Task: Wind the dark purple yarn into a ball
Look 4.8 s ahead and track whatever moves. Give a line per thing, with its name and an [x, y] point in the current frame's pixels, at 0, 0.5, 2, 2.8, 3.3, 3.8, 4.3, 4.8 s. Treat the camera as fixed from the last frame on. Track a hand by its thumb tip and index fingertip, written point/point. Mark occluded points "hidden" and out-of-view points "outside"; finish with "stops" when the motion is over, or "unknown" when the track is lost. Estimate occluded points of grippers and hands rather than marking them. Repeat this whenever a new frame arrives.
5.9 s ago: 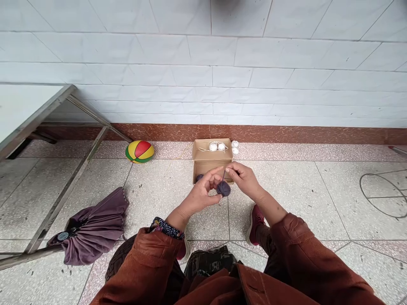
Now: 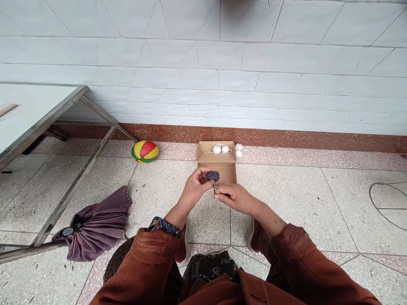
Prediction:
dark purple yarn ball: [212, 176] [222, 184] [221, 185] [224, 187] [205, 170] [220, 181] [223, 189] [206, 171]
left hand: [216, 182]/[212, 173] [221, 192]/[221, 173] [221, 191]/[222, 174] [222, 193]/[224, 174] [207, 174]/[204, 166] [219, 188]/[218, 172] [225, 196]/[223, 186] [206, 176]/[206, 167]
right hand: [215, 196]/[216, 200] [226, 178]/[224, 183] [227, 177]/[227, 183] [227, 176]/[227, 181] [215, 196]/[214, 200] [226, 176]/[224, 182] [224, 185]/[223, 189] [220, 186]/[218, 189]

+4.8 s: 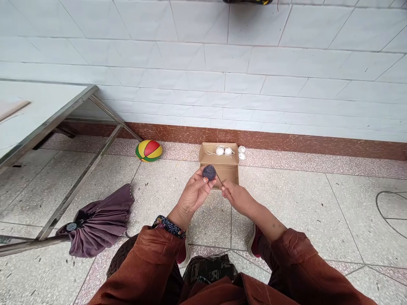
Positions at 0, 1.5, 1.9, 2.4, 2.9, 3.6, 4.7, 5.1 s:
dark purple yarn ball: [209, 173] [217, 192] [210, 177] [215, 210] [213, 195] [209, 197] [211, 195] [210, 183]
left hand: [210, 178]/[210, 169] [218, 202]/[217, 185] [215, 186]/[208, 171] [215, 224]/[213, 200] [220, 205]/[215, 186] [219, 207]/[212, 188] [218, 205]/[215, 189] [210, 196]/[207, 180]
right hand: [222, 188]/[220, 191] [225, 173]/[223, 177] [213, 199]/[212, 203] [224, 195]/[224, 199] [218, 203]/[216, 202] [212, 212]/[212, 212] [216, 199]/[215, 199] [214, 189]/[215, 195]

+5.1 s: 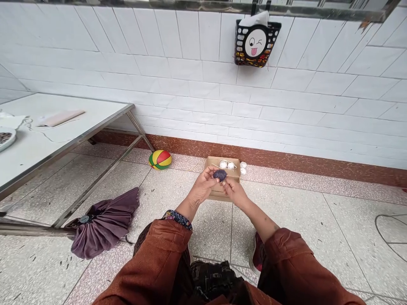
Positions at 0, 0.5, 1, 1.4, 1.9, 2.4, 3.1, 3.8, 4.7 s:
dark purple yarn ball: [219, 175] [226, 185] [219, 175] [227, 185] [220, 174] [225, 179] [224, 180] [220, 174] [228, 183]
left hand: [220, 180]/[218, 171] [226, 193]/[225, 181] [221, 182]/[217, 168] [227, 193]/[227, 175] [222, 180]/[219, 166] [225, 184]/[226, 169] [225, 186]/[225, 177] [219, 175]/[220, 170] [229, 186]/[229, 182]
right hand: [222, 181]/[222, 187] [229, 178]/[228, 182] [218, 193]/[219, 198] [230, 175]/[228, 180] [221, 191]/[222, 197] [229, 176]/[228, 180] [228, 176]/[227, 180] [224, 179]/[224, 184] [232, 176]/[231, 179]

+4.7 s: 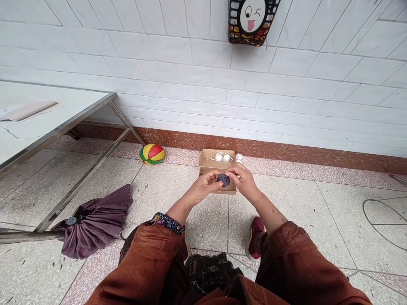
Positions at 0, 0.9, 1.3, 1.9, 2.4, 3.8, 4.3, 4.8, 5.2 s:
dark purple yarn ball: [223, 180] [212, 172] [227, 181] [215, 173] [224, 180] [214, 172] [218, 173] [222, 182] [211, 170]
left hand: [224, 184]/[224, 178] [217, 177]/[212, 169] [226, 184]/[226, 176] [217, 175]/[215, 171] [223, 182]/[224, 171] [215, 174]/[212, 166] [217, 176]/[217, 163] [223, 187]/[222, 171] [212, 171]/[210, 162]
right hand: [227, 172]/[226, 175] [217, 185]/[214, 187] [228, 171]/[227, 175] [219, 188]/[218, 191] [226, 170]/[226, 175] [215, 189]/[217, 194] [220, 178]/[218, 181] [226, 171]/[226, 174] [216, 183]/[216, 187]

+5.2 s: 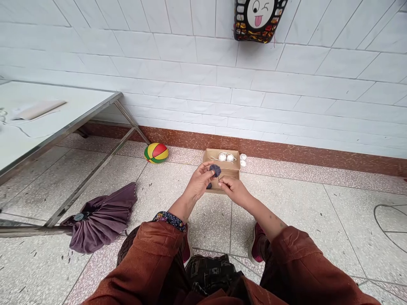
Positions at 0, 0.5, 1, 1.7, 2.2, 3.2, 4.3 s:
dark purple yarn ball: [215, 171] [226, 186] [216, 174] [220, 174] [221, 173] [227, 180] [221, 174]
left hand: [216, 172]/[214, 163] [226, 190]/[226, 171] [218, 177]/[215, 165] [220, 177]/[221, 169] [219, 172]/[224, 166] [224, 182]/[230, 172] [221, 177]/[222, 172]
right hand: [219, 184]/[219, 188] [231, 170]/[230, 173] [217, 192]/[217, 195] [224, 179]/[223, 184] [225, 179]/[224, 184] [228, 173]/[228, 175] [226, 176]/[226, 181]

